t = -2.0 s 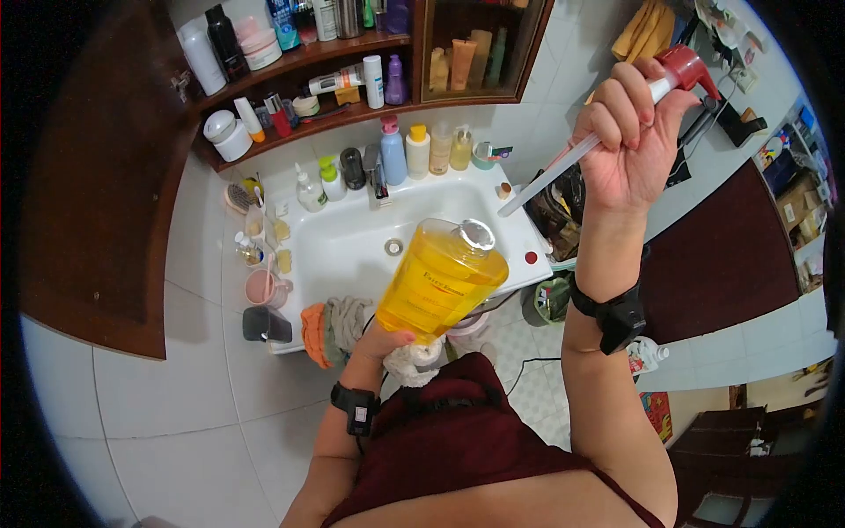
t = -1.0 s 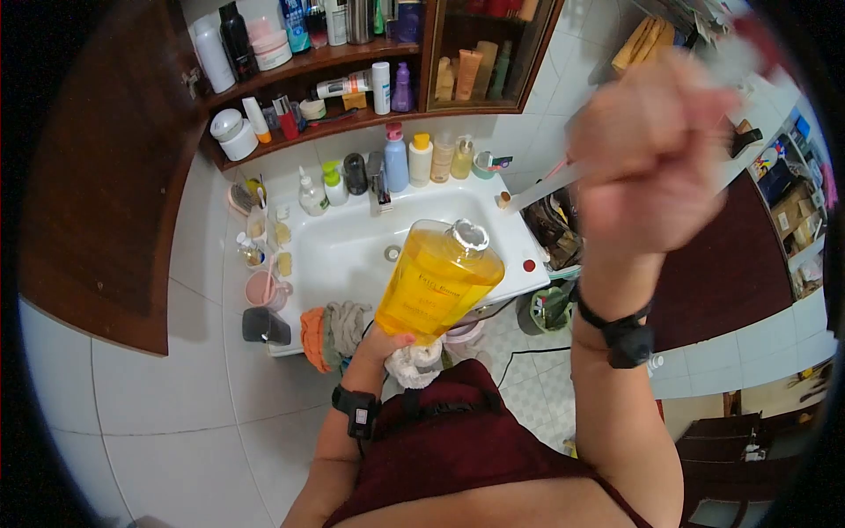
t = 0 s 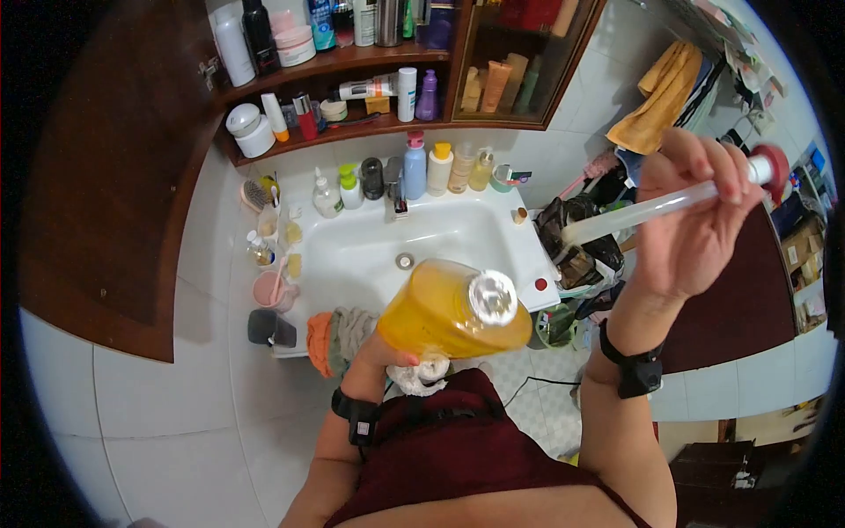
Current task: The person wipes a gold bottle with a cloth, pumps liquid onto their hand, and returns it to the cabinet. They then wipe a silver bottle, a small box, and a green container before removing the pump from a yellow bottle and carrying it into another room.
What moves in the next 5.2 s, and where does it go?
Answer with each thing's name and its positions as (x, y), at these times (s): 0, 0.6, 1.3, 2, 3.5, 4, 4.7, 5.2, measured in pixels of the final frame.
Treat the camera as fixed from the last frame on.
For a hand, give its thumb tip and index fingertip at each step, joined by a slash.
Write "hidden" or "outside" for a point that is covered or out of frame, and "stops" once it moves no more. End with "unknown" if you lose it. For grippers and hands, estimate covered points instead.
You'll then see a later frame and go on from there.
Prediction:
yellow shower oil bottle: (452, 312) (442, 378) (419, 410) (429, 287) (426, 257) (427, 256) (436, 258) (439, 256)
red pump with dip tube: (746, 176) (663, 171) (585, 177) (613, 159) (459, 147) (465, 158) (479, 182) (490, 165)
white wiping cloth: (420, 376) (447, 313) (434, 305) (408, 359) (407, 348) (409, 351) (409, 362) (409, 360)
left hand: (421, 363)/(430, 296) (421, 346)/(441, 331) (377, 356)/(412, 333) (403, 343)/(402, 283) (405, 315)/(406, 272) (407, 319)/(405, 277) stops
right hand: (764, 194)/(743, 199) (661, 172)/(628, 144) (578, 169)/(548, 161) (601, 151)/(572, 140) (488, 155)/(468, 135) (490, 168)/(463, 151) (493, 192)/(457, 179) (470, 202)/(455, 152)

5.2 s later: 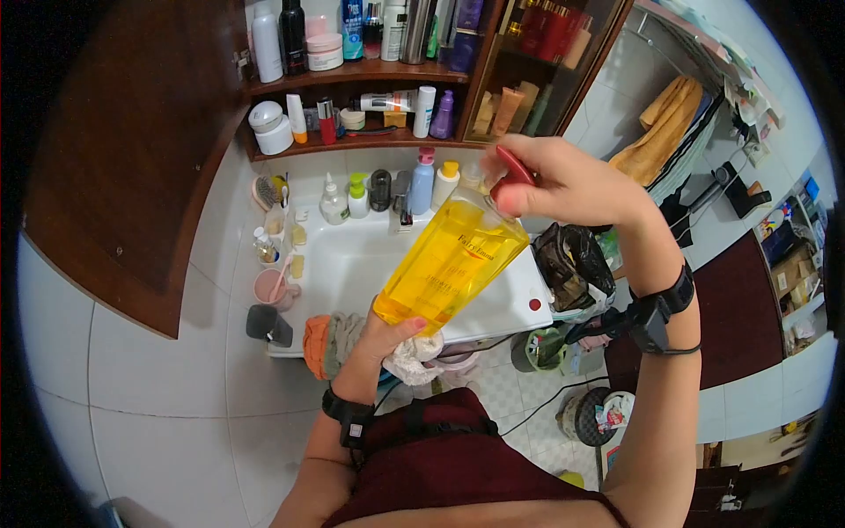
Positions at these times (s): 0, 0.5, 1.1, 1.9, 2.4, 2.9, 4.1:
yellow shower oil bottle: (450, 261) (451, 262) (451, 259) (453, 312) (465, 479) outside hidden
red pump with dip tube: (511, 177) (509, 185) (509, 188) (520, 250) outside hidden hidden
white wiping cloth: (415, 358) (418, 360) (419, 356) (457, 423) (512, 520) outside hidden
left hand: (422, 319)/(420, 280) (423, 319)/(420, 278) (425, 313)/(422, 276) (438, 388)/(425, 341) (490, 521)/(446, 493) outside unknown
right hand: (493, 206)/(480, 163) (507, 202)/(491, 179) (501, 204)/(475, 167) (553, 261)/(456, 229) outside/(504, 525) unknown

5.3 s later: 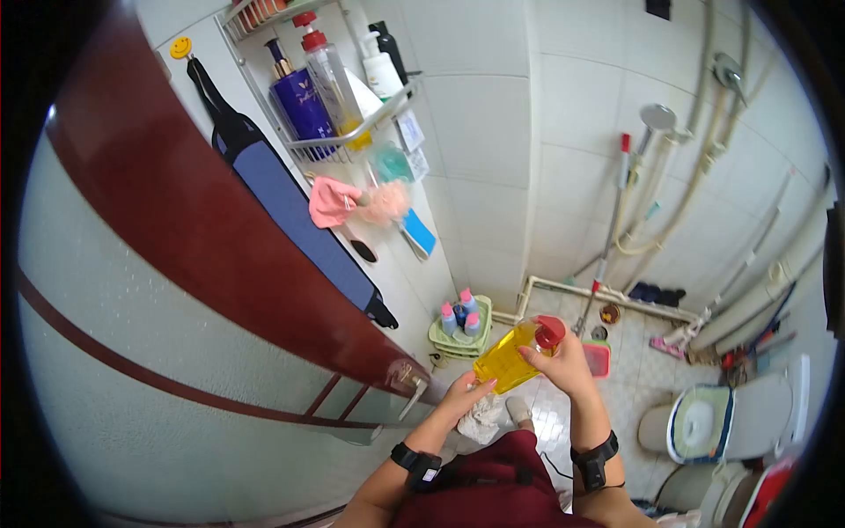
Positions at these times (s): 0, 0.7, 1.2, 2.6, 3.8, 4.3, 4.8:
yellow shower oil bottle: (511, 358) (520, 280) (488, 298) (477, 312) stops
red pump with dip tube: (549, 333) (534, 256) (497, 282) (474, 299) stops
white wiping cloth: (482, 418) (506, 349) (496, 353) (485, 356) (486, 377) (492, 373) (492, 369)
light blue bottle with pink pump: (473, 325) (473, 325) (473, 325) (473, 325) (454, 341) (462, 337) (467, 332)
left hand: (495, 380)/(495, 372) (493, 322)/(489, 324) (486, 332)/(487, 335) (475, 341)/(476, 344) (477, 364)/(477, 367) (483, 359)/(484, 362) (481, 353)/(483, 357)
right hand: (524, 351)/(534, 325) (522, 270)/(527, 256) (487, 287)/(497, 281) (481, 320)/(480, 306) (454, 343)/(446, 329) (461, 340)/(463, 323) (462, 334)/(472, 315)

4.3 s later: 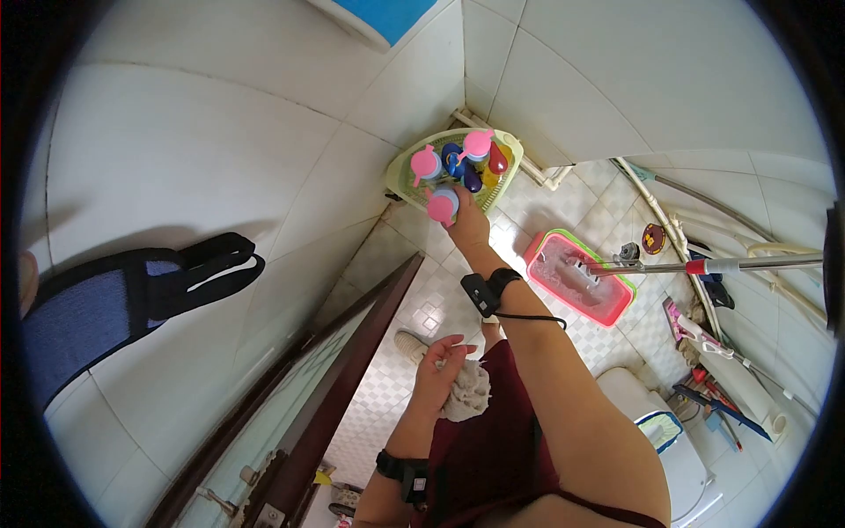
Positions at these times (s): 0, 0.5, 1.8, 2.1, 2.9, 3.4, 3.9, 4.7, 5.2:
white wiping cloth: (466, 389) (468, 405) (452, 486) outside outside outside outside outside outside
left hand: (462, 348)/(463, 339) (461, 359)/(464, 349) (436, 451)/(444, 429) outside/(372, 513) outside outside outside outside outside
right hand: (441, 221)/(455, 188) (446, 222)/(481, 185) (470, 318)/(477, 304) outside/(386, 496) outside outside outside outside outside

